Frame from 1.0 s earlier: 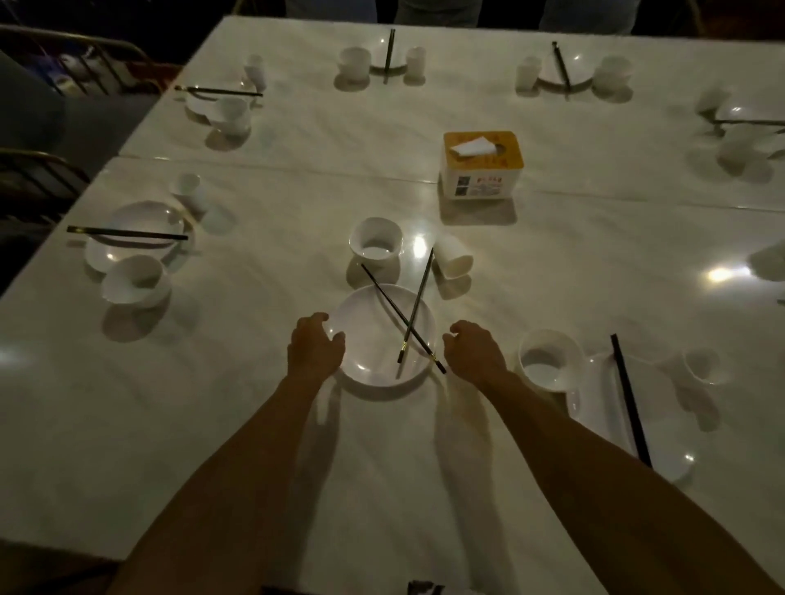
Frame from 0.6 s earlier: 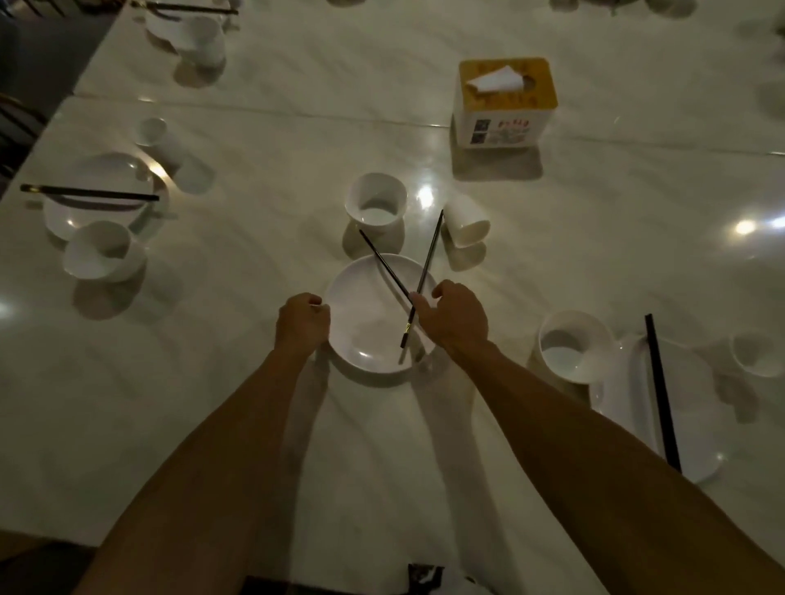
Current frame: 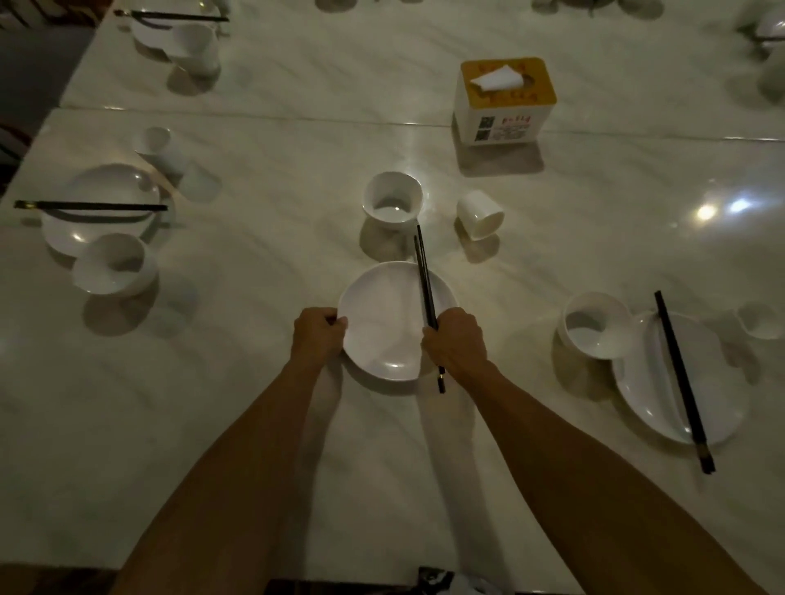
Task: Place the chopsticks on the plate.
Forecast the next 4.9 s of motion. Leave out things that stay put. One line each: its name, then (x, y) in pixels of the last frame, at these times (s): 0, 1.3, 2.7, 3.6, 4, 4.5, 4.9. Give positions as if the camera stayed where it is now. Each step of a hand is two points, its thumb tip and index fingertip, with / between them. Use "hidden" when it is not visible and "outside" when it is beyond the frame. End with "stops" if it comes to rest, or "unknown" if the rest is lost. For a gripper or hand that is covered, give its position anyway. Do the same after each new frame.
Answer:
white plate: (396, 320) (378, 368) stops
pair of black chopsticks: (429, 307) (371, 354) (374, 375) stops
small white cup: (480, 213) (480, 213) (480, 213) (480, 213) (486, 220) (466, 251) (461, 275)
left hand: (344, 320)/(342, 318) (359, 365)/(361, 369) (375, 383)/(373, 387) (430, 258)/(431, 223) (476, 235)/(503, 202) (470, 277)/(472, 235) (438, 297)/(441, 239)
right hand: (427, 329)/(432, 338) (385, 373)/(375, 383) (381, 407)/(375, 402) (475, 266)/(494, 255) (493, 260)/(510, 246) (459, 262)/(485, 235) (436, 279)/(466, 248)

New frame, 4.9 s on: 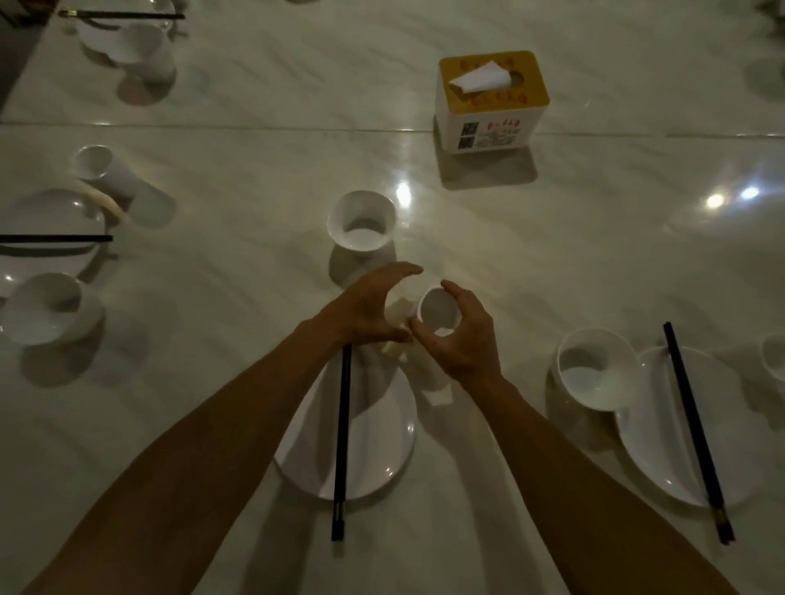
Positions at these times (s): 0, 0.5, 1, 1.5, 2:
small white cup: (439, 313) (431, 321) (432, 325) (423, 353) (420, 354)
white bowl: (362, 222) (366, 221) (301, 270) (259, 338) (262, 342)
left hand: (415, 338)/(417, 269) (384, 263)/(352, 178) (319, 313)/(286, 235) (290, 379)/(241, 298) (285, 379)/(241, 300)
right hand: (410, 320)/(445, 281) (395, 334)/(449, 289) (403, 340)/(442, 308) (389, 365)/(435, 340) (388, 368)/(435, 345)

